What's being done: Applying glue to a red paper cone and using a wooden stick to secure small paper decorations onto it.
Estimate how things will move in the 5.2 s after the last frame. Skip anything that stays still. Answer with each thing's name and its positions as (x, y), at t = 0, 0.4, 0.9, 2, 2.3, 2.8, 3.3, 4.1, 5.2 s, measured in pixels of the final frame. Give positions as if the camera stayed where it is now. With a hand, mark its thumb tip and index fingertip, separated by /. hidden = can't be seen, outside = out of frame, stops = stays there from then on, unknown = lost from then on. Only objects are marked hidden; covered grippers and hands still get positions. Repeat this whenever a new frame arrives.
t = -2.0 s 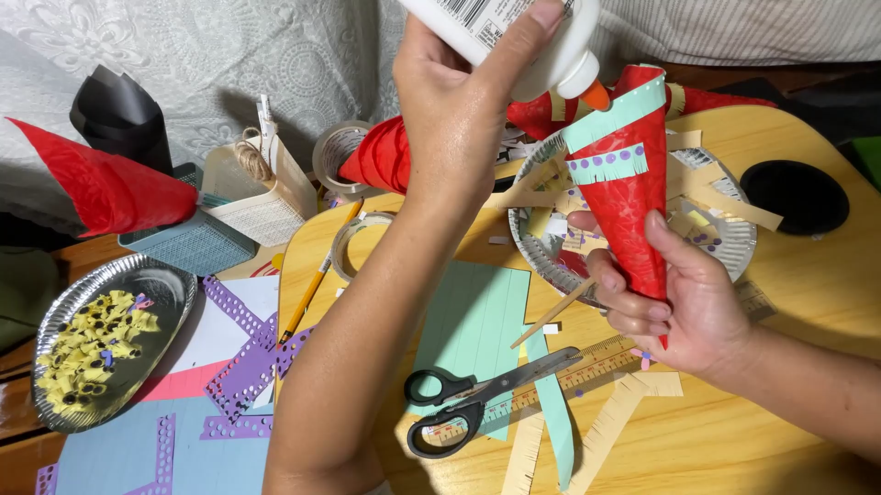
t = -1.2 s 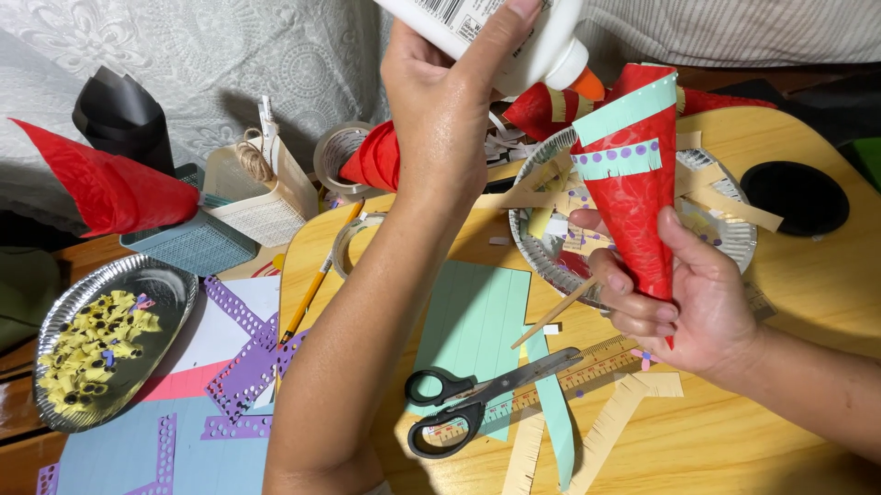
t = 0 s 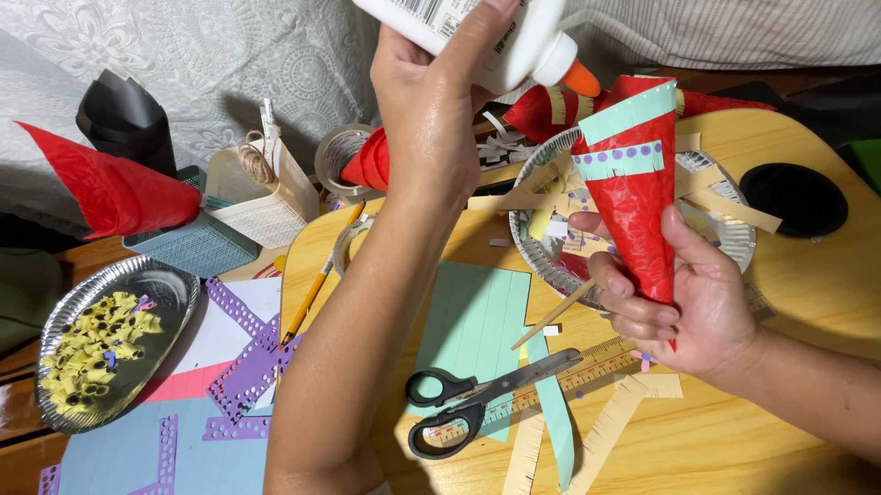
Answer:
white glue bottle with orange tip: (485, 25) (514, 31) (517, 35) (514, 36) (511, 35) (408, 26) (316, 135) (235, 231) (244, 229)
red paper cone with mint fringe and purple dots: (635, 190) (633, 191) (635, 190) (635, 191) (635, 191) (632, 183) (615, 187) (610, 200) (625, 193)
left hand: (505, 4)/(465, 1) (549, 18)/(503, 17) (560, 22)/(509, 22) (556, 20)/(502, 21) (549, 20)/(498, 17) outside unknown
right hand: (667, 212)/(580, 226) (666, 210)/(576, 227) (667, 210)/(577, 228) (669, 210)/(579, 225) (669, 209)/(579, 227) (663, 209)/(578, 224) (641, 228)/(570, 224) (651, 250)/(569, 250) (659, 235)/(575, 227)

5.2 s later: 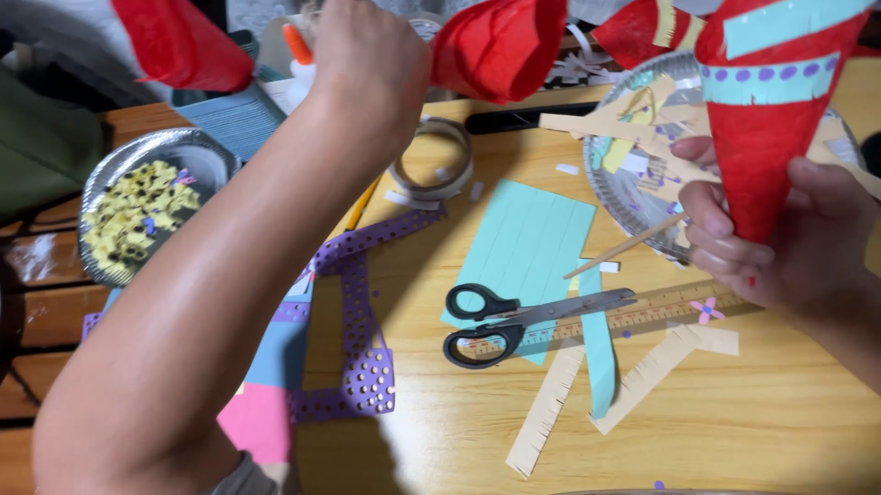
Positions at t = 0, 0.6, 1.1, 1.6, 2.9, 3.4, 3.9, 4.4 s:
white glue bottle with orange tip: (310, 94) (347, 103) stops
red paper cone with mint fringe and purple dots: (764, 113) (817, 121) (830, 63) (794, 94) (803, 96) (805, 96) (804, 100) (813, 77)
wooden stick: (626, 246) (672, 217) (615, 39) (794, 143) (838, 203) (839, 199) (842, 201) outside
left hand: (378, 99)/(386, 103) (631, 256)/(589, 243) (573, 172)/(559, 170) (877, 76)/(861, 55) (840, 132)/(832, 117) (836, 124)/(832, 110) (837, 137)/(832, 113) outside
right hand: (795, 167)/(681, 151) (856, 86)/(745, 90) (724, 139)/(742, 131) (690, 178)/(727, 130) (713, 155)/(775, 113) (713, 150)/(777, 99) (710, 155)/(775, 104) (703, 155)/(774, 102)

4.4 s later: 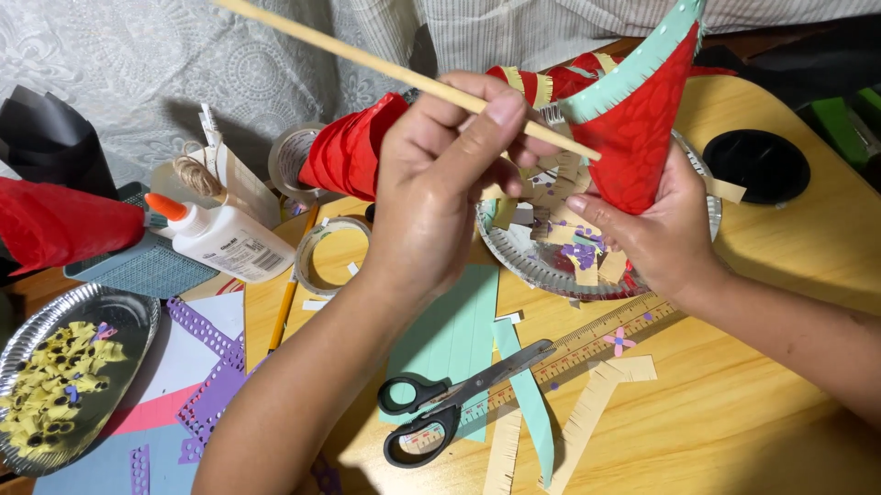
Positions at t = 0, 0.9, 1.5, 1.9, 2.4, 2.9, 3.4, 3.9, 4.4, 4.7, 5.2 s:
red paper cone with mint fringe and purple dots: (633, 121) (665, 120) (694, 154) (685, 153) (691, 150) (692, 151) (688, 153) (684, 156) (681, 151) (656, 176) (653, 175)
wooden stick: (410, 78) (513, 141) (509, 127) (521, 109) (496, 115) (486, 112) (501, 119) (506, 120) (487, 95) (482, 59) (490, 58)
left hand: (515, 109)/(517, 109) (554, 183)/(550, 188) (542, 155)/(541, 159) (539, 121)/(539, 125) (514, 125)/(518, 136) (504, 124)/(508, 131) (525, 142)/(522, 146) (532, 150)/(532, 144) (512, 107)/(519, 111) (516, 66)/(521, 75) (557, 100)/(556, 116)
right hand: (573, 201)/(614, 144) (610, 155)/(652, 140) (674, 231)/(692, 185) (682, 217)/(698, 171) (680, 221)/(707, 154) (680, 220)/(712, 145) (680, 220)/(713, 144) (679, 221)/(708, 152) (679, 215)/(712, 145) (674, 224)/(697, 152) (676, 229)/(694, 174)

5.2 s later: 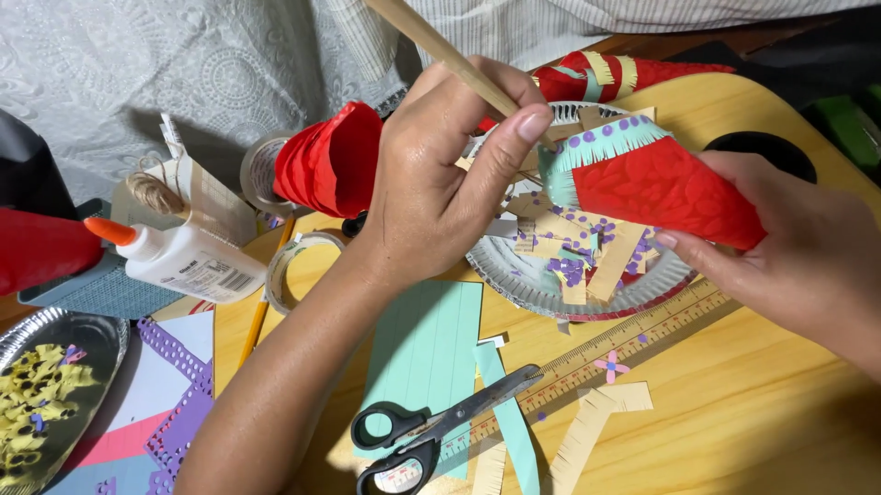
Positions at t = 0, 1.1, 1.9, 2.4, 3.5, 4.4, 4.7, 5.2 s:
red paper cone with mint fringe and purple dots: (650, 182) (652, 184) (647, 183) (648, 183) (648, 186) (660, 170) (694, 131) (692, 134)
wooden stick: (454, 62) (454, 68) (426, 38) (440, 49) (449, 59) (442, 65) (477, 100) (482, 110)
left hand: (532, 109)/(535, 126) (545, 127)/(546, 126) (524, 104)/(533, 109) (509, 92)/(522, 99) (513, 98)/(526, 109) (490, 84)/(501, 96) (520, 140)/(522, 149) (529, 164)/(530, 162)
right hand: (675, 239)/(694, 181) (665, 238)/(688, 172) (671, 242)/(693, 180) (670, 241)/(688, 180) (667, 245)/(690, 177) (675, 223)/(700, 162) (703, 195)/(740, 124) (699, 201)/(735, 123)

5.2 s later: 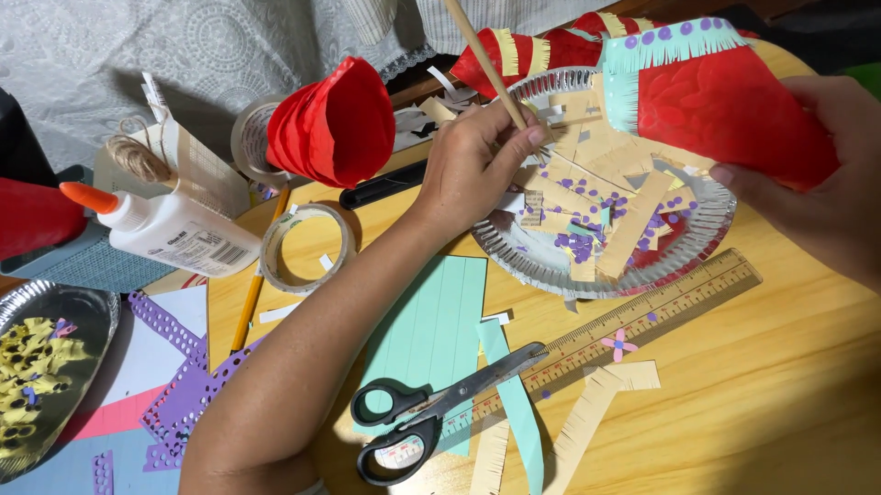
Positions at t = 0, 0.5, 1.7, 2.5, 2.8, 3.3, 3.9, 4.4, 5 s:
red paper cone with mint fringe and purple dots: (716, 102) (714, 107) (690, 132) (689, 131) (690, 125) (687, 132) (690, 136) (699, 126) (715, 109)
wooden stick: (491, 73) (476, 61) (433, 27) (423, 3) outside outside (355, 119) outside (512, 86)
left hand: (541, 133)/(541, 131) (529, 99)/(532, 104) (553, 61)/(558, 63) (522, 32)/(532, 44) (488, 21)/(498, 31) (490, 13)/(501, 22) (503, 56)/(526, 38) (484, 35)/(516, 12) (542, 124)/(543, 125)
right hand: (718, 175)/(762, 91) (717, 177)/(759, 99) (703, 197)/(725, 126) (707, 193)/(733, 116) (707, 193)/(736, 125) (701, 200)/(724, 148) (712, 190)/(748, 107) (704, 201)/(721, 141) (715, 188)/(713, 147)

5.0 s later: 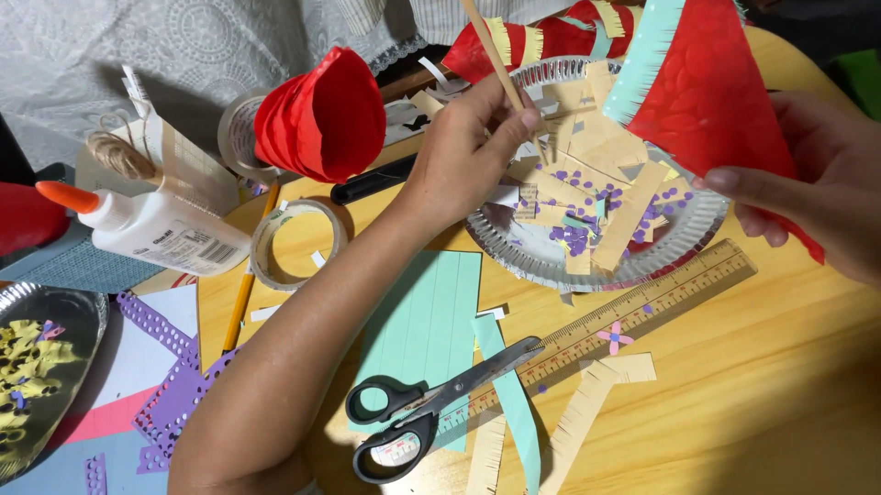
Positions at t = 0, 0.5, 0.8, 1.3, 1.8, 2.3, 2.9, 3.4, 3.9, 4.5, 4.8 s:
red paper cone with mint fringe and purple dots: (709, 96) (693, 107) (693, 106) (687, 104) (682, 96) (682, 99) (675, 104) (666, 118) stops
wooden stick: (502, 74) (470, 70) (479, 71) (472, 60) (474, 62) (478, 67) (463, 36) (358, 53) (372, 77) (397, 86) (426, 121)
left hand: (533, 114)/(534, 115) (487, 86)/(490, 83) (495, 97)/(493, 93) (489, 66)/(491, 77) (496, 92)/(507, 86) (502, 104)/(508, 80) (493, 56)/(495, 62) (560, 71)/(558, 72) (561, 77)/(558, 83) (561, 79)/(555, 80) (567, 83)/(564, 79)
right hand: (709, 178)/(707, 136) (697, 184)/(702, 142) (697, 185)/(705, 145) (697, 186)/(698, 144) (695, 184)/(703, 134) (695, 186)/(708, 128) (689, 189)/(701, 136) (681, 201)/(699, 147) stops

